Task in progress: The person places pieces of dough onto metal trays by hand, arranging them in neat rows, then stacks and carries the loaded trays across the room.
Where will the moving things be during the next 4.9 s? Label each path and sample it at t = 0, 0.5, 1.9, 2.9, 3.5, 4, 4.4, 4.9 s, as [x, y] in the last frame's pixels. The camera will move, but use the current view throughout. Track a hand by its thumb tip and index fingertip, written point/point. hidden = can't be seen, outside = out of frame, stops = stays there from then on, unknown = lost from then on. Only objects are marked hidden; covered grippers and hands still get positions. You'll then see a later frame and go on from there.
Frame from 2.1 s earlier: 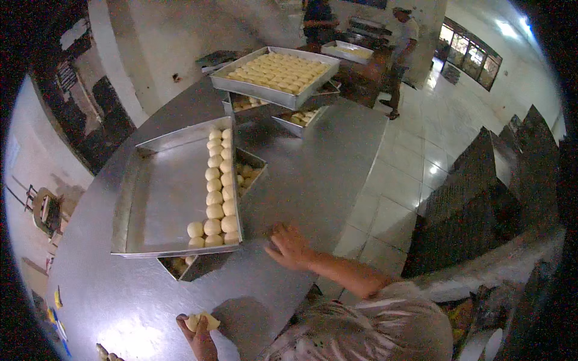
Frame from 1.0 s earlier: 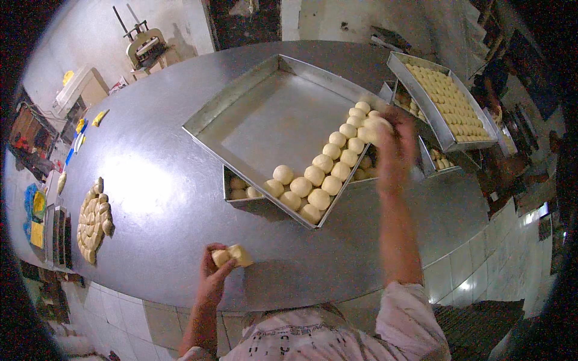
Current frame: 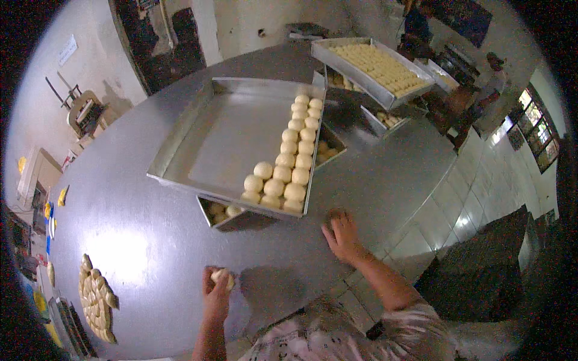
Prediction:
pale dough ball: [333, 231] [372, 193] [278, 161] stops
pale dough ball: [222, 279] [223, 270] [291, 263] hidden hidden [357, 251] [382, 240] [365, 231]
pale dough ball: hidden hidden hidden hidden hidden hidden [122, 295] [109, 290]
left hand: [224, 272]/[221, 275] [245, 269]/[234, 264] [254, 266]/[282, 263] [267, 124]/[255, 135] [299, 102]/[278, 90] [202, 203]/[201, 201] [133, 303]/[130, 308] [118, 279]/[111, 278]
right hand: [327, 225]/[331, 212] [364, 195]/[368, 183] [283, 273]/[274, 260] [389, 213]/[388, 209] [385, 218]/[387, 212] [356, 255]/[352, 239] [364, 248]/[369, 238] [347, 198]/[355, 193]

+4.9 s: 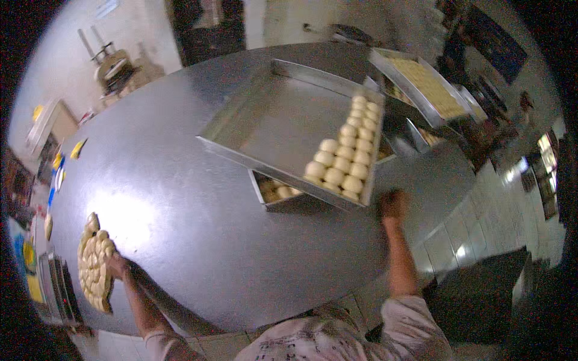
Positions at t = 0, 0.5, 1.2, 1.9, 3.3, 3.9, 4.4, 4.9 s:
pale dough ball: [392, 236] [382, 222] [352, 129] [341, 139] stops
pale dough ball: [109, 255] [195, 239] [279, 251] [381, 246] [405, 212] [337, 130] [340, 127] [340, 127]
pale dough ball: [108, 246] [188, 252] [266, 262] [246, 256] [264, 252] [247, 283] [386, 228] [389, 215]
pale dough ball: hidden hidden hidden hidden hidden hidden [107, 278] [108, 262]
pale dough ball: hidden hidden hidden hidden hidden hidden [103, 286] [105, 269]
left hand: [122, 246]/[114, 243] [192, 253]/[184, 242] [278, 267]/[263, 249] [250, 255]/[247, 251] [275, 257]/[265, 248] [266, 271]/[262, 271] [140, 291]/[142, 291] [111, 256]/[105, 256]
right hand: [382, 198]/[389, 195] [378, 221]/[383, 213] [362, 116]/[362, 108] [383, 250]/[385, 236] [401, 216]/[407, 204] [349, 148]/[343, 135] [381, 227]/[385, 218] [369, 211]/[377, 204]

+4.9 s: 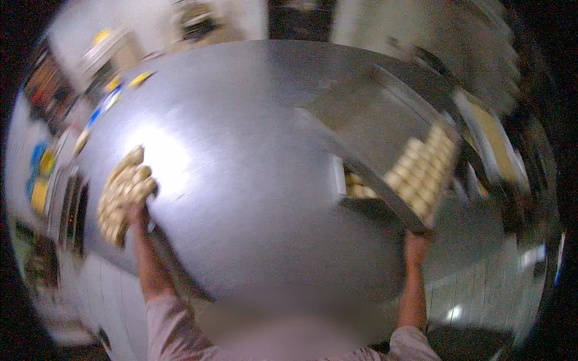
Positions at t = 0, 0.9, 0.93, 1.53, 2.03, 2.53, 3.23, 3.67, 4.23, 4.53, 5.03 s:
pale dough ball: [427, 242] [439, 219] [447, 201] [420, 143] stops
pale dough ball: [135, 202] [284, 243] [288, 247] [383, 268] [404, 255] [416, 247] [443, 236] [427, 138] stops
pale dough ball: [129, 208] [268, 241] [272, 244] [379, 266] [299, 253] [305, 242] [307, 242] [324, 262] [394, 282] [391, 267] [400, 261]
pale dough ball: [148, 192] [148, 192] [148, 192] [148, 192] [148, 192] [148, 192] [148, 192] [148, 192] [148, 192] [142, 193] [201, 203]
left hand: [140, 197]/[133, 195] [276, 240]/[260, 231] [280, 243]/[265, 234] [358, 268]/[355, 255] [290, 246]/[289, 245] [310, 254]/[302, 237] [316, 249]/[305, 243] [323, 252]/[322, 252] [226, 241]/[229, 239] [155, 200]/[145, 192] [195, 201]/[190, 204]
right hand: [413, 233]/[421, 230] [447, 217]/[447, 208] [457, 199]/[456, 189] [390, 274]/[391, 250] [412, 238]/[418, 231] [417, 238]/[428, 230] [441, 236]/[445, 226] [436, 132]/[437, 128] [392, 264]/[395, 253] [387, 262]/[397, 250] [421, 251]/[429, 246]

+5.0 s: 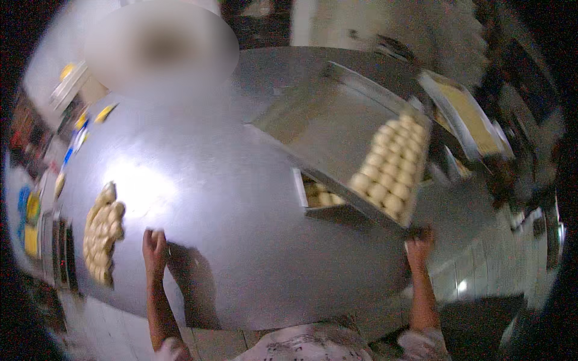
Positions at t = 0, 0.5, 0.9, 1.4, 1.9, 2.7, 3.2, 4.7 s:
pale dough ball: [385, 256] [393, 249] [439, 102] [386, 120] stops
pale dough ball: [168, 234] [255, 233] [261, 280] [355, 266] hidden hidden [432, 213] hidden
left hand: [167, 230]/[163, 234] [247, 239]/[240, 240] [257, 271]/[247, 274] [328, 281]/[330, 265] [288, 260]/[298, 259] [359, 125]/[342, 125] [387, 126]/[386, 108] [104, 285]/[101, 289]
right hand: [407, 241]/[414, 235] [397, 245]/[402, 235] [439, 104]/[438, 99] [386, 255]/[381, 239] [385, 244]/[395, 232] [401, 220]/[402, 219] [434, 214]/[435, 202] [241, 286]/[227, 264]

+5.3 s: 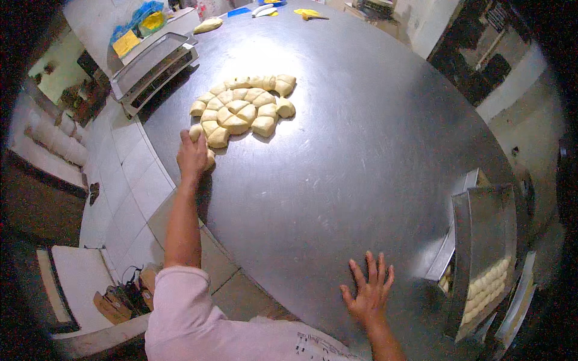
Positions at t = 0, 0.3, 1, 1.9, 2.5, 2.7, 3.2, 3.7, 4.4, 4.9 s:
pale dough ball: [209, 160] [247, 198] [423, 347] [409, 345] [433, 342] [438, 341] [494, 312] [467, 284] stops
pale dough ball: [219, 178] [235, 205] [419, 342] [388, 289] [384, 305] [394, 297] [347, 294] [388, 324] [428, 350] [445, 328]
pale dough ball: [214, 163] [229, 189] [414, 328] stops
pale dough ball: [196, 132] [226, 177] [414, 322] stops
left hand: [204, 135]/[190, 134] [242, 186]/[224, 168] [410, 317]/[423, 302] [394, 311]/[402, 300] [404, 313]/[400, 313] [411, 315]/[410, 308] [377, 306]/[367, 308] [370, 333]/[384, 319] [480, 272]/[480, 266] [473, 272]/[479, 263]
right hand: [343, 287]/[354, 263] [347, 283]/[358, 260] [428, 356]/[436, 344] [417, 343]/[428, 339] [445, 332]/[451, 331] [439, 342]/[444, 339] [502, 323]/[505, 315] [419, 345]/[426, 331] [432, 349]/[442, 348] [441, 338]/[449, 335]

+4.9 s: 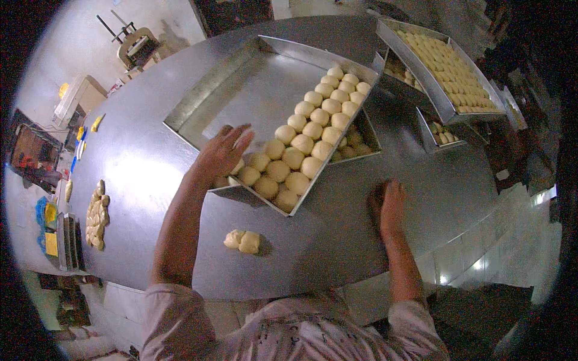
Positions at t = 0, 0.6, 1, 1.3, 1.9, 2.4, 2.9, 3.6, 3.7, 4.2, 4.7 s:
pale dough ball: [344, 198] [251, 149] [245, 150] stops
pale dough ball: [250, 242] [252, 245] [240, 265] [371, 236] [372, 221] [409, 188] [257, 141] stops
pale dough ball: [234, 239] [234, 248] [209, 266] [181, 244] [233, 247] [216, 246] [190, 247] [339, 249] [376, 230] [383, 225] [390, 220]
clump of cut dough pieces: hidden hidden hidden hidden hidden hidden [81, 249] [96, 240] [96, 237] [134, 236] [177, 242]
left hand: [244, 145]/[245, 131] [240, 257]/[245, 241] [218, 270]/[219, 255] [192, 241]/[189, 238] [246, 252]/[238, 243] [231, 250]/[222, 243] [184, 250]/[204, 242] [103, 237]/[104, 245] [105, 232]/[102, 236] [138, 244]/[133, 235] [185, 243]/[179, 238]
right hand: [384, 200]/[390, 189] [275, 111]/[281, 87] [240, 270]/[237, 257] [373, 232]/[384, 217] [372, 207]/[378, 201] [410, 187]/[411, 177] [221, 199]/[216, 175] [331, 253]/[337, 233] [360, 229]/[372, 213] [365, 189]/[374, 187] [382, 220]/[388, 207]

